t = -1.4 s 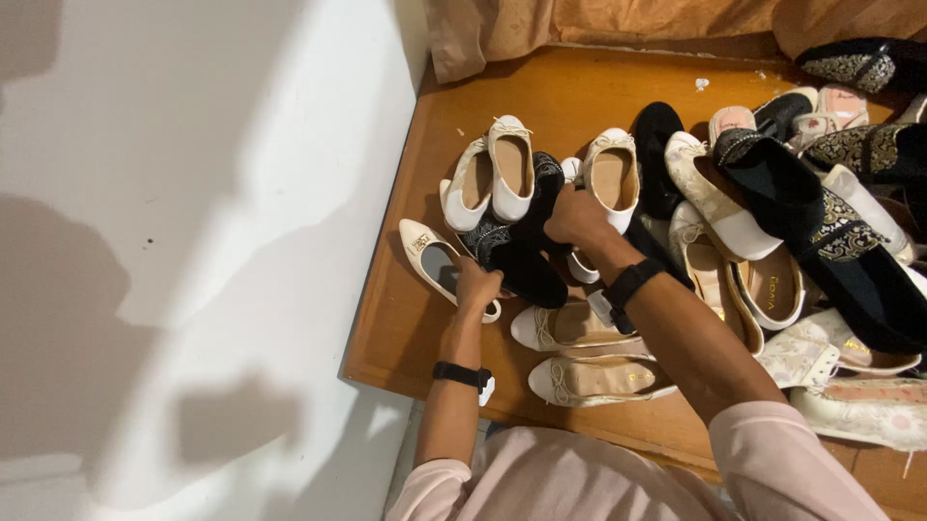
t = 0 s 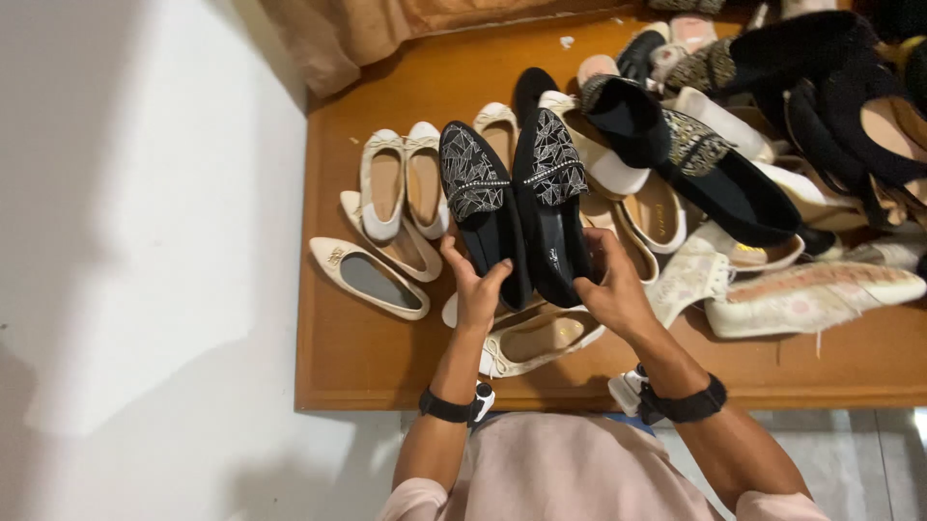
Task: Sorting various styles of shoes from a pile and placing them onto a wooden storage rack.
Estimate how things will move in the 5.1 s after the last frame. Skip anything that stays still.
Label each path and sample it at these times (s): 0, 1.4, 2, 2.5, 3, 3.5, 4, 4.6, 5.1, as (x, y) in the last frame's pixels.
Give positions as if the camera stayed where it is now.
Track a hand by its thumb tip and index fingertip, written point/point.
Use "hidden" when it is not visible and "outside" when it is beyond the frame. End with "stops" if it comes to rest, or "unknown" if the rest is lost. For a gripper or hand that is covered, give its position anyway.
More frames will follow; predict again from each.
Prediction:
black loafer with silver geometric pattern: (482, 214) (909, 331) outside outside outside outside outside outside outside
black loafer with silver geometric pattern: (555, 207) outside outside outside outside outside outside outside outside
left hand: (506, 262)/(459, 229) outside outside outside outside outside outside outside outside
right hand: (582, 280)/(582, 234) outside outside outside outside outside outside outside outside

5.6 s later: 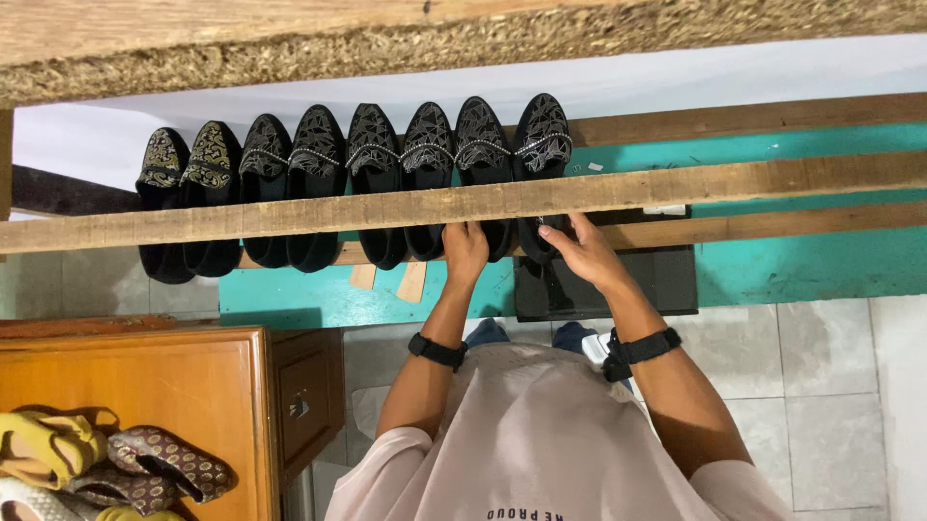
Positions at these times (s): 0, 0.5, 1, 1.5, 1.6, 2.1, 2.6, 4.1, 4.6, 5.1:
black loafer with silver geometric pattern: (484, 174) (492, 173) (489, 170) (481, 149) (467, 154) (467, 154) hidden hidden hidden hidden
black loafer with silver geometric pattern: (542, 172) (551, 171) (547, 167) (539, 153) (522, 154) (522, 154) hidden hidden hidden hidden
left hand: (471, 211)/(472, 206) (484, 229)/(474, 200) (484, 223)/(476, 197) (491, 242)/(458, 203) (479, 259)/(453, 224) outside outside outside outside outside
right hand: (544, 230)/(549, 206) (554, 228)/(567, 196) (558, 220)/(574, 191) (550, 219)/(565, 195) (548, 226)/(562, 193) (436, 365)/(422, 356) outside outside outside outside

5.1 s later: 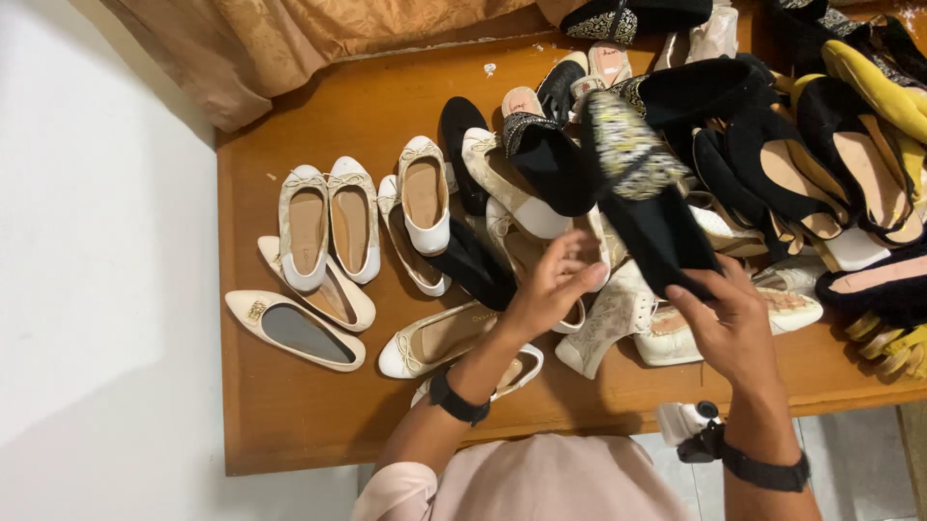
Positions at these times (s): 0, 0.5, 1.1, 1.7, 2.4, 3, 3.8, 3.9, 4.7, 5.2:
black loafer with gold ornate pattern: (647, 195) (556, 211) (566, 240) (556, 244) (555, 264) (564, 281) (653, 307) (681, 316) outside outside
black loafer with gold ornate pattern: (692, 93) (692, 93) (728, 125) (767, 69) (638, 222) (617, 244) (699, 276) (719, 284) outside outside
left hand: (601, 270)/(599, 242) (574, 253)/(567, 228) (563, 286)/(553, 245) (555, 292)/(548, 248) (533, 292)/(530, 267) (544, 303)/(541, 274) (676, 355)/(619, 296) (703, 362)/(646, 302) outside outside
right hand: (674, 289)/(680, 272) (723, 207)/(710, 182) (786, 123)/(807, 87) (854, 135)/(816, 110) (658, 290)/(652, 254) (647, 314)/(640, 281) (702, 376)/(721, 322) (723, 386)/(750, 324) outside outside

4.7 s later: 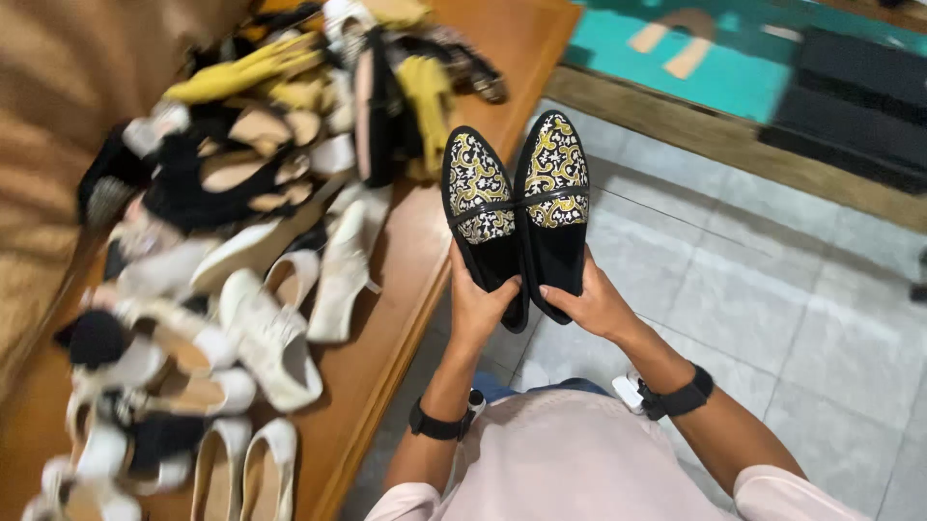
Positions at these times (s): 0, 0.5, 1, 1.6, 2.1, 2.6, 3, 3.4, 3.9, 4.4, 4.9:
black loafer with gold ornate pattern: (485, 227) (615, 201) (698, 163) (858, 144) outside outside outside outside outside outside outside
black loafer with gold ornate pattern: (553, 214) (694, 216) (790, 186) outside outside outside outside outside outside outside outside
left hand: (520, 276)/(468, 222) (623, 249)/(612, 197) (704, 183)/(711, 127) (888, 160)/(912, 91) outside outside outside outside outside outside outside
right hand: (543, 290)/(560, 233) (671, 271)/(698, 241) (755, 224)/(796, 192) outside outside outside outside outside outside outside outside

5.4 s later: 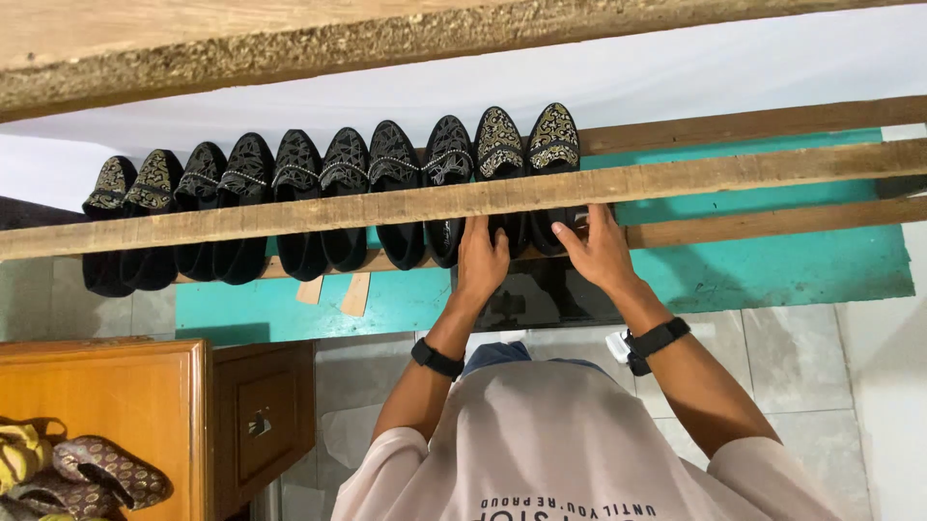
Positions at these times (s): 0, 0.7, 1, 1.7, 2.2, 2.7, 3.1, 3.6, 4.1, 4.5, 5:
black loafer with gold ornate pattern: (500, 178) (477, 165) (477, 165) hidden hidden hidden hidden hidden hidden hidden hidden
black loafer with gold ornate pattern: (555, 174) (523, 164) (523, 164) hidden hidden hidden hidden hidden hidden hidden hidden
left hand: (499, 231)/(490, 199) (411, 349)/(406, 328) (350, 500)/(329, 476) outside outside outside outside outside outside outside outside
right hand: (557, 227)/(584, 188) (562, 321)/(561, 291) (545, 393)/(537, 374) outside outside outside outside outside outside outside outside

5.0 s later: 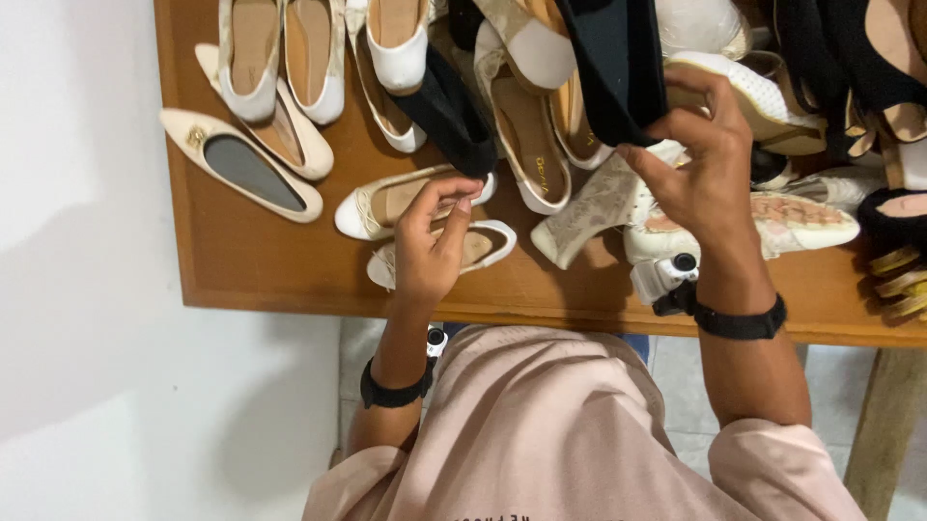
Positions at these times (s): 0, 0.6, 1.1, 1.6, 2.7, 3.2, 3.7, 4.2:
black loafer with silver geometric pattern: (616, 61) (568, 121) (666, 125) (741, 149) outside outside outside (826, 63)
black gold-patterned loafer with pink sole: (895, 211) (895, 211) (895, 211) (895, 211) (895, 211) outside (888, 122) (758, 107)
left hand: (467, 199)/(473, 185) (664, 208)/(609, 157) (746, 212)/(760, 171) (825, 222)/(828, 180) (825, 216)/(832, 203) (923, 263)/outside (845, 232)/(853, 171) (794, 241)/(819, 171)
right hand: (621, 153)/(637, 136) (736, 276)/(741, 260) (813, 226)/(823, 180) (862, 245)/(859, 208) outside outside outside outside

